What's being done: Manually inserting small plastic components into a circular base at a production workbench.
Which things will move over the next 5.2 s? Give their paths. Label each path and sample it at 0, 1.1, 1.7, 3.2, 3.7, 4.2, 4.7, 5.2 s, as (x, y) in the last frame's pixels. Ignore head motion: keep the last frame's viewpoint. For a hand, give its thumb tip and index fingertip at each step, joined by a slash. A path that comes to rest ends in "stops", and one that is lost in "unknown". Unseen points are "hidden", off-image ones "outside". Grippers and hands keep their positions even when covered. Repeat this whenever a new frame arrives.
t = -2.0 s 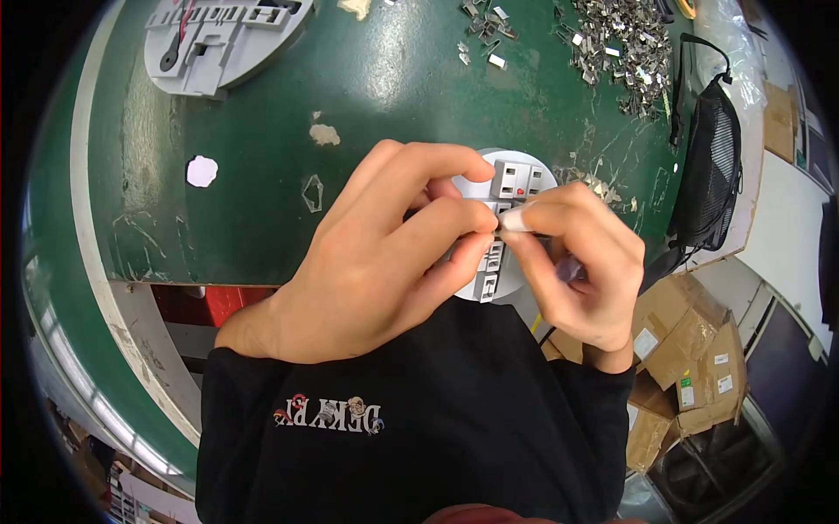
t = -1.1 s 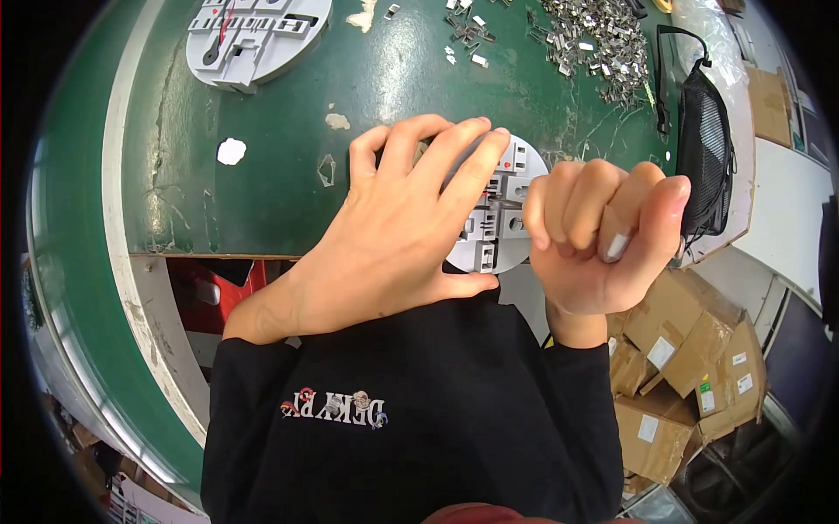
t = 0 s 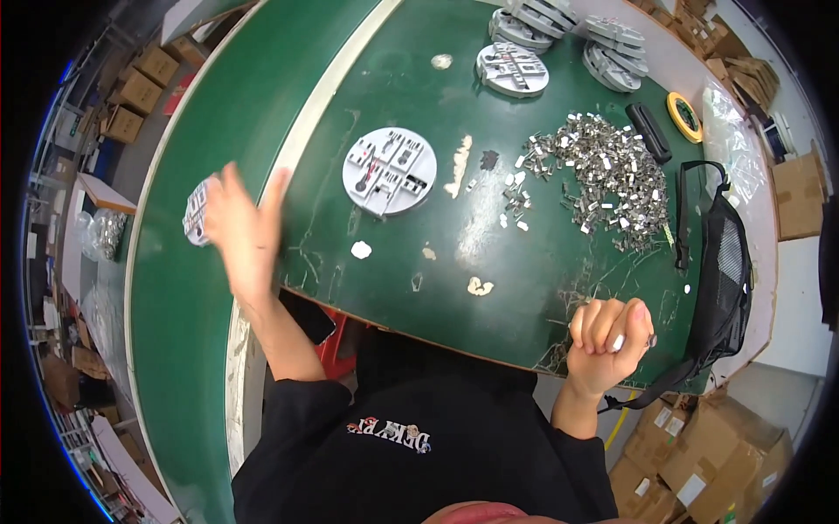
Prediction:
round grey plastic base: (206, 212) (214, 245) stops
round grey plastic base: (389, 170) (505, 315) (506, 315) (496, 313) (496, 314) (500, 317) (501, 319) (497, 183)
purple-handled screwdriver: (650, 341) (609, 263) (595, 321) (549, 341) (550, 347) (598, 315) (594, 311) hidden
small metal clip: hidden (548, 258) (540, 311) (515, 310) (511, 313) hidden hidden hidden
left hand: (291, 179)/(245, 171) (492, 358)/(538, 295) (508, 315)/(520, 308) (496, 314)/(504, 302) (495, 319)/(499, 308) (499, 352)/(512, 290) (497, 376)/(510, 282) (497, 239)/(486, 125)
right hand: (630, 304)/(612, 344) (550, 273)/(553, 256) (549, 316)/(548, 307) (531, 318)/(529, 311) (526, 322)/(523, 317) (531, 309)/(545, 328) (560, 272)/(550, 335) (668, 334)/(625, 366)

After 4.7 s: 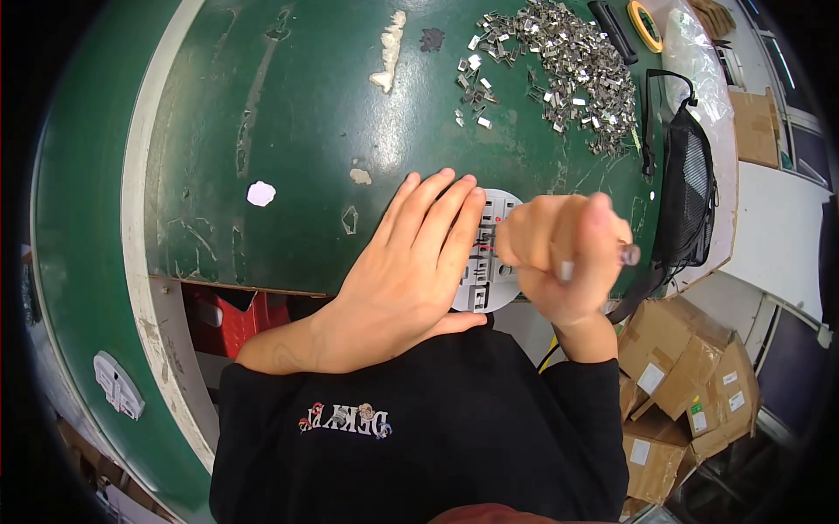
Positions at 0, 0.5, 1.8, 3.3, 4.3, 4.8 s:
round grey plastic base: (475, 250) (462, 73) outside stops
round grey plastic base: hidden hidden (355, 64) (500, 237) (494, 240) (493, 240)
purple-handled screwdriver: (627, 254) hidden (490, 140) (586, 285) (576, 267) (581, 259)
small metal clip: hidden hidden hidden (516, 289) (515, 243) (515, 243)
left hand: (474, 314)/(479, 201) (458, 147)/outside (313, 149)/(304, 21) (490, 308)/(513, 286) (483, 242)/(495, 237) (484, 243)/(499, 237)
right hand: (586, 203)/(561, 278) (687, 272)/(637, 302) (491, 141)/(492, 131) (516, 303)/(520, 285) (527, 254)/(530, 244) (528, 250)/(531, 240)

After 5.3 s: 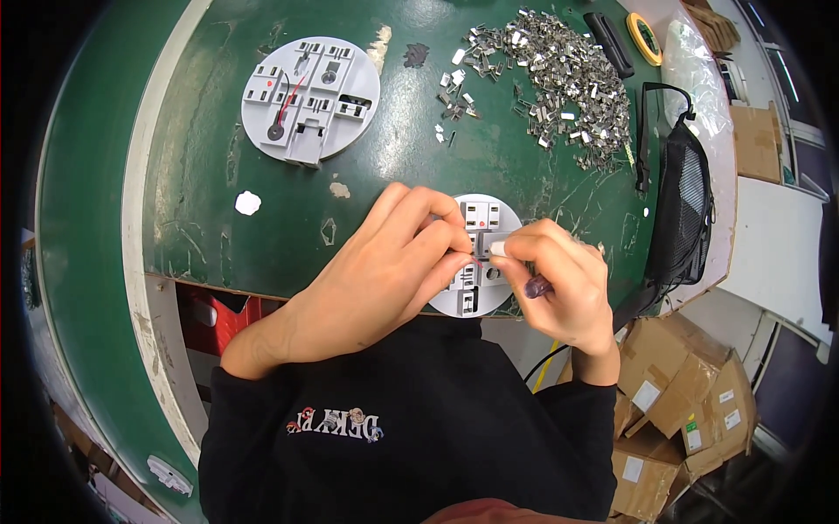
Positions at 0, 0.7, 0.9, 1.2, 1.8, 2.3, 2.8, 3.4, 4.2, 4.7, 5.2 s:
round grey plastic base: (464, 255) (463, 254) (462, 255) (462, 256) (466, 257) (464, 257) outside outside stops
round grey plastic base: (311, 100) (311, 100) (311, 100) (311, 100) (311, 100) (311, 100) (311, 100) (311, 100) (469, 251) (467, 259) (465, 260)
purple-handled screwdriver: (537, 287) (496, 300) (488, 294) (496, 291) (630, 262) (596, 261) (695, 249) (499, 134) (588, 234) (566, 249) (561, 247)
small metal clip: hidden hidden hidden hidden hidden hidden hidden hidden (516, 219) (508, 239) (504, 242)
left hand: (454, 263)/(463, 252) (446, 262)/(457, 249) (446, 262)/(456, 248) (446, 260)/(454, 249) (456, 310)/(469, 206) (450, 308)/(466, 204) (475, 58)/outside (381, 57)/outside (448, 300)/(507, 228) (454, 289)/(485, 236) (467, 260)/(477, 244)
right hand: (500, 261)/(503, 254) (490, 257)/(482, 247) (489, 261)/(479, 251) (488, 257)/(483, 251) (596, 220)/(576, 278) (554, 212)/(535, 271) (678, 214)/(650, 242) (492, 135)/(486, 120) (526, 229)/(524, 211) (522, 246)/(519, 240) (519, 247)/(517, 239)

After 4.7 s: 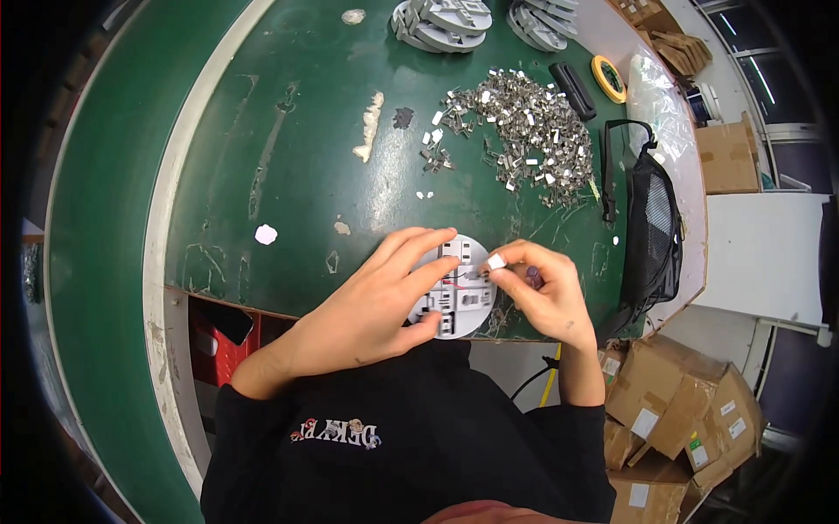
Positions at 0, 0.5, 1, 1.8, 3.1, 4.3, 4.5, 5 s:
purple-handled screwdriver: (534, 276) (528, 275) (521, 276) (514, 270) (473, 315) (500, 282) (595, 277) (571, 264)
small metal clip: (482, 271) (479, 274) (471, 277) (469, 277) (448, 281) (445, 280) hidden hidden
left hand: (436, 315)/(460, 267) (447, 289)/(455, 275) (444, 293)/(457, 279) (448, 290)/(452, 281) (433, 288)/(436, 277) (436, 309)/(445, 259) (440, 340)/(452, 248) (441, 345)/(447, 249)
right hand: (495, 276)/(492, 271) (492, 278)/(489, 271) (486, 279)/(484, 271) (483, 281)/(481, 272) (471, 291)/(467, 282) (471, 277)/(476, 290) (570, 247)/(552, 310) (551, 213)/(520, 285)

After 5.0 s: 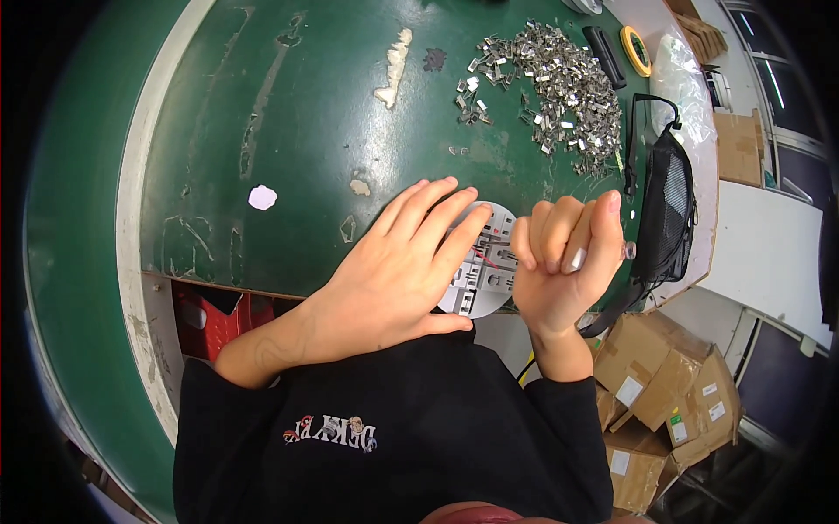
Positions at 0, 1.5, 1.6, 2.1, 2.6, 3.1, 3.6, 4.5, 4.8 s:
purple-handled screwdriver: (628, 250) (560, 277) (557, 284) (536, 296) (513, 291) (487, 282) (495, 283) (607, 314) (587, 304)
small metal clip: hidden (501, 249) (499, 254) (490, 262) (477, 254) hidden hidden hidden hidden
left hand: (465, 319)/(481, 214) (468, 264)/(474, 257) (468, 264)/(475, 257) (467, 262)/(471, 256) (447, 261)/(465, 254) (446, 261)/(461, 250) (447, 260)/(459, 249) (451, 302)/(483, 214) (455, 301)/(484, 212)
right hand: (611, 192)/(570, 265) (513, 261)/(516, 247) (510, 268)/(513, 255) (502, 274)/(506, 264) (498, 269)/(495, 257) (496, 267)/(485, 255) (491, 266)/(485, 263) (608, 272)/(548, 318) (584, 254)/(526, 292)

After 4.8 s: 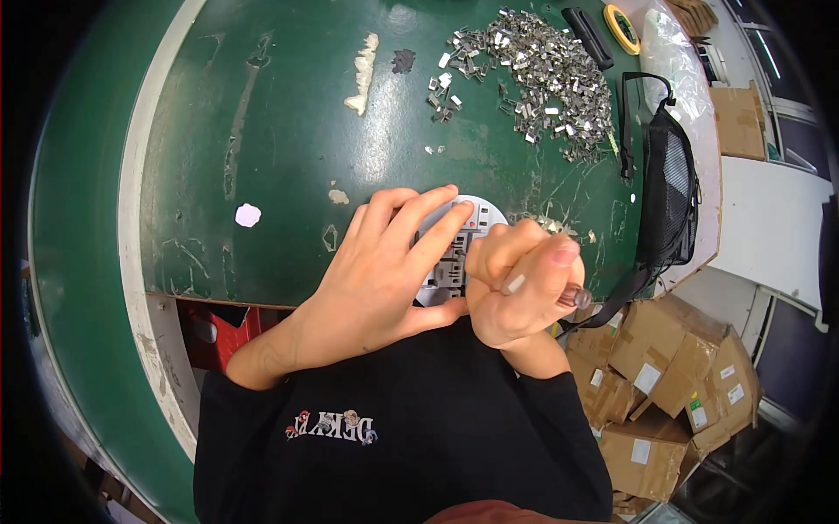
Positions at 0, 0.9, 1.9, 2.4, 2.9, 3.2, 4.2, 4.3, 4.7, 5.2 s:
round grey plastic base: (456, 254) (114, 138) (64, 229) stops
round grey plastic base: hidden hidden outside (455, 18) (469, 308) (454, 271) (457, 279) (458, 277) (455, 288) (452, 290)
round grey plastic base: hidden hidden outside (303, 79) (272, 80) stops
purple-handled screwdriver: (575, 297) (574, 247) (567, 204) (556, 168) (522, 215) (575, 234) (567, 295) (566, 282) (555, 276) (542, 262)
small metal clip: hidden hidden hidden hidden (486, 205) (512, 220) (503, 282) (499, 262) (491, 260) (473, 265)
left hand: (448, 300)/(467, 210) (163, 152)/(91, 132) outside (301, 150)/outside (396, 339)/(500, 261) (413, 322)/(464, 242) (439, 317)/(465, 255) (436, 304)/(458, 259) (441, 283)/(460, 268) (441, 280)/(461, 268)
right hand: (568, 246)/(512, 289) (616, 219)/(577, 224) (547, 189)/(538, 175) (538, 176)/(535, 158) (506, 215)/(502, 203) (518, 234)/(518, 216) (514, 289)/(519, 280) (508, 277)/(513, 267) (500, 272)/(503, 261) (488, 268)/(491, 264)

